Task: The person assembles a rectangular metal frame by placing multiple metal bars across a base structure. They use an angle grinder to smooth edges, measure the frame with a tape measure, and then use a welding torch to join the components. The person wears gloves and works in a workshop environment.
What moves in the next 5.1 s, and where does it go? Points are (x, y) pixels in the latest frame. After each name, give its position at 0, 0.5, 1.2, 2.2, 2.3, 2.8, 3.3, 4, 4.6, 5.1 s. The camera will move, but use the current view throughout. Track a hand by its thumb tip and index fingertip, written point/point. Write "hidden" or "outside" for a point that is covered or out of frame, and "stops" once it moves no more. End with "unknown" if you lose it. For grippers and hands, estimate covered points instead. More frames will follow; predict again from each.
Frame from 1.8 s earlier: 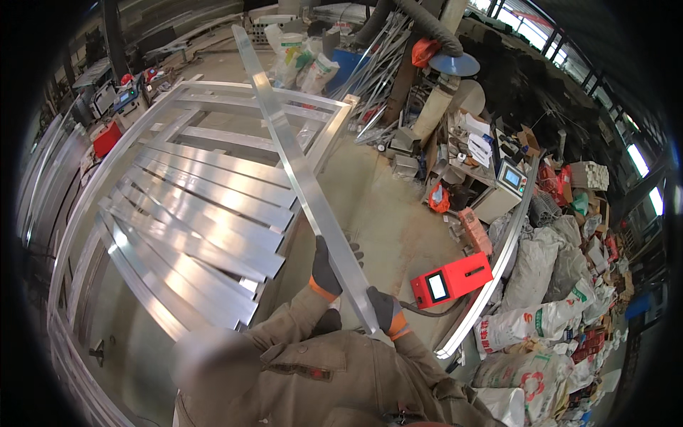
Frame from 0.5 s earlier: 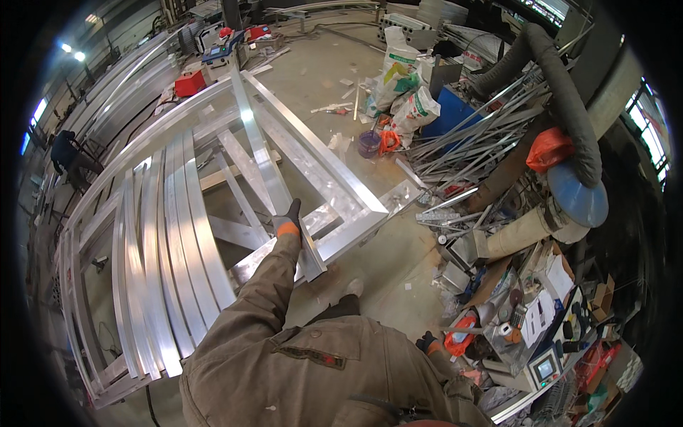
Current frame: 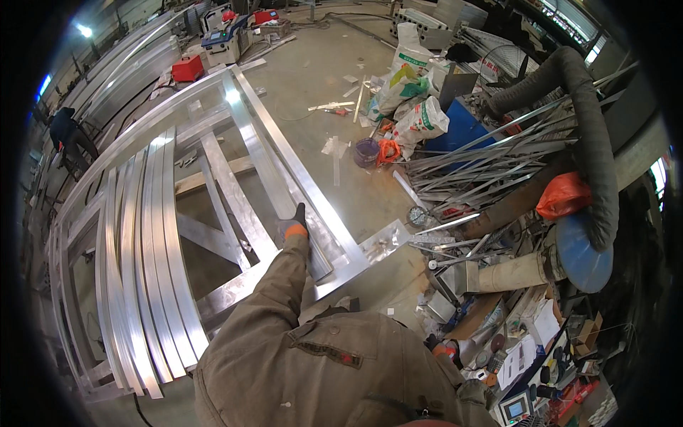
long flat aluminum bar: (269, 176) (280, 183) (282, 189) (283, 185) (279, 176) stops
tape measure: hidden hidden hidden hidden hidden hidden (437, 309) (333, 330) (306, 302) (301, 282)
left hand: (303, 206)/(280, 218) (318, 207)/(286, 217) (315, 210)/(297, 218) (321, 241)/(308, 237) (334, 267)/(319, 260) (369, 306)/(357, 293) (432, 307)/(425, 306) (281, 328)/(282, 326) (215, 310)/(220, 307) (184, 290)/(189, 293)
right hand: (421, 342)/(422, 342) (433, 321)/(437, 317) (429, 312)/(429, 319) (477, 368)/(480, 369) (478, 363)/(482, 364) (480, 360)/(488, 358) (431, 321)/(434, 302) (332, 336)/(322, 319) (298, 304)/(300, 298) (297, 284)/(294, 280)

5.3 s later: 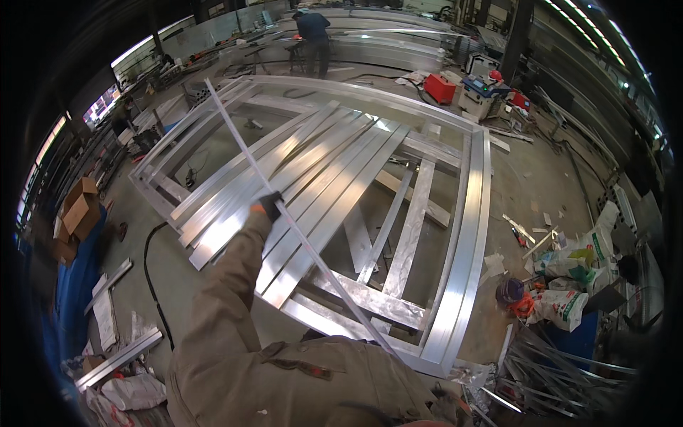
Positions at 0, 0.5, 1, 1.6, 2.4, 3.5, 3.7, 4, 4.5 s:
tape measure: (400, 332) (403, 312) (325, 180) (304, 164) (307, 163) (437, 311) (461, 362) (456, 378) (448, 379)
left hand: (278, 193)/(280, 197) (297, 214)/(289, 208) (312, 293)/(304, 271) (315, 297)/(310, 280) (311, 296)/(307, 280) (312, 298)/(306, 280) (348, 334)/(346, 313) (365, 344)/(361, 324) (362, 338)/(358, 321)
right hand: (427, 389)/(427, 386) (397, 310)/(393, 308) (317, 173)/(319, 173) (296, 158)/(298, 159) (299, 161)/(302, 160) (427, 305)/(432, 311) (454, 359)/(456, 361) (458, 375)/(458, 377) (448, 375)/(449, 377)

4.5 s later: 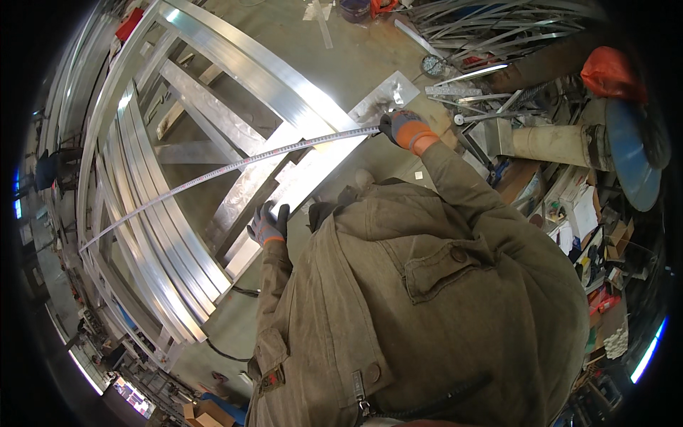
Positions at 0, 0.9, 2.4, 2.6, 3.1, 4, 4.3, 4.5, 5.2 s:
tape measure: (386, 127) (386, 129) (386, 130) (393, 129) (402, 125) (347, 105) (354, 82) (362, 68) (356, 22)
left hand: (287, 207)/(270, 203) (286, 208)/(271, 203) (287, 209)/(274, 205) (290, 207)/(277, 205) (282, 190)/(261, 193) (213, 180)/(223, 161) (325, 131)/(306, 142) (323, 127)/(303, 139) (330, 129)/(309, 143)
right hand: (380, 126)/(386, 123) (382, 125)/(387, 126) (382, 127)/(390, 127) (387, 126)/(392, 129) (395, 124)/(399, 120) (338, 107)/(340, 107) (336, 86)/(347, 90) (349, 75)/(360, 76) (353, 26)/(351, 26)

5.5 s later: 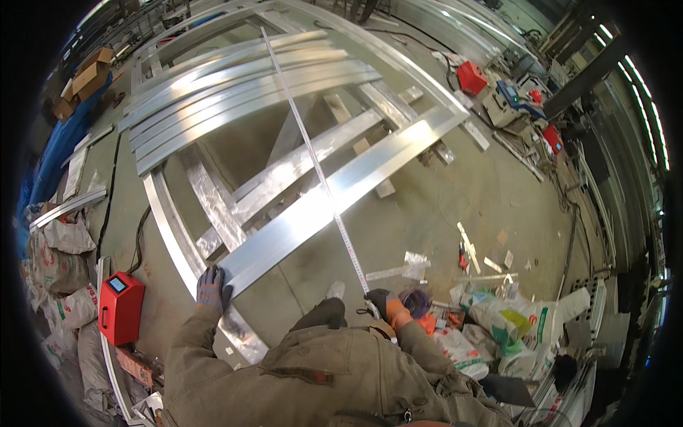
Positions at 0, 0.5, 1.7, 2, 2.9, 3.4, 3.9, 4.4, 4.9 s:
tape measure: (374, 305) (403, 250) (289, 69) (279, 63) (297, 82) (316, 99) (315, 100) (279, 71) (325, 110)
left hand: (230, 288)/(220, 269) (312, 231)/(297, 217) (327, 203)/(313, 204) (328, 204)/(314, 205) (327, 201)/(313, 203) (325, 201)/(313, 204) (327, 208)/(314, 210) (328, 208)/(314, 207) (327, 206)/(312, 204)
right hand: (367, 304)/(366, 298) (395, 240)/(393, 242) (283, 71)/(282, 70) (267, 61)/(270, 60) (288, 78)/(289, 81) (310, 99)/(307, 99) (311, 99)/(308, 98) (268, 67)/(271, 67) (318, 107)/(316, 109)

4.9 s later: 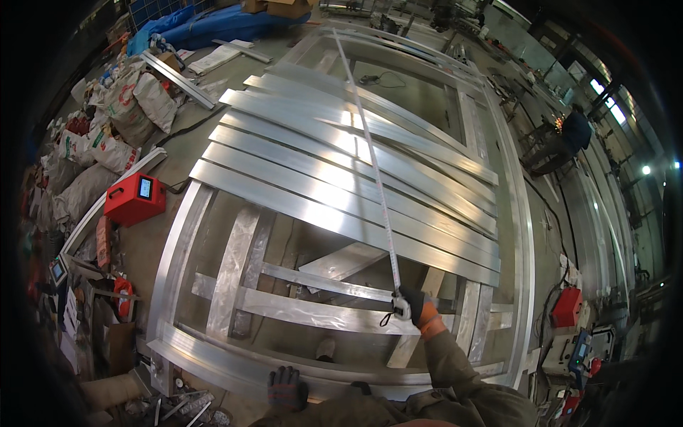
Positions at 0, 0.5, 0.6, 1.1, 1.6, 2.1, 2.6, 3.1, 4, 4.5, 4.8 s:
tape measure: (401, 307) (406, 339) (406, 337) (408, 244) (400, 201) (408, 206) (417, 204) (425, 207) (501, 384) (504, 402) (509, 394)
left hand: (304, 384)/(296, 371) (305, 385)/(295, 371) (305, 385)/(295, 371) (304, 384)/(296, 371) (305, 385)/(298, 371) (306, 386)/(297, 372) (306, 386)/(297, 372) (304, 385)/(296, 372) (302, 374)/(296, 361) (409, 403)/(417, 387) (397, 394)/(406, 378)
right hand: (399, 298)/(397, 296) (404, 332)/(401, 329) (405, 331)/(402, 328) (403, 234)/(400, 234) (392, 187)/(391, 191) (400, 195)/(403, 196) (410, 205)/(408, 204) (418, 208)/(419, 209) (497, 384)/(497, 383) (509, 399)/(504, 401) (515, 391)/(509, 393)

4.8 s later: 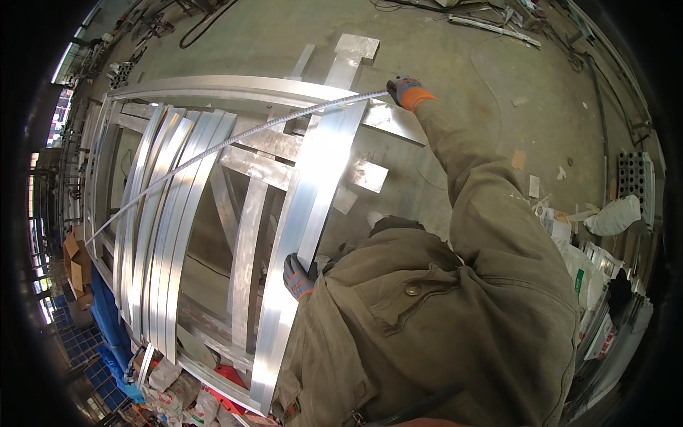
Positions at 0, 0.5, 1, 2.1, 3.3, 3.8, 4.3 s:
tape measure: (393, 91) (391, 92) (390, 93) (389, 160) (330, 350) (321, 370) (323, 403)
left hand: (312, 263)/(292, 254) (312, 265)/(291, 256) (310, 267)/(291, 260) (325, 254)/(299, 251) (329, 344)/(322, 337) (323, 364)/(309, 366) (340, 383)/(326, 387)
right hand: (386, 85)/(394, 88) (388, 87)/(392, 88) (390, 90)/(389, 89) (364, 144)/(365, 144) (297, 353)/(300, 354) (270, 365)/(271, 362) (217, 365)/(222, 366)

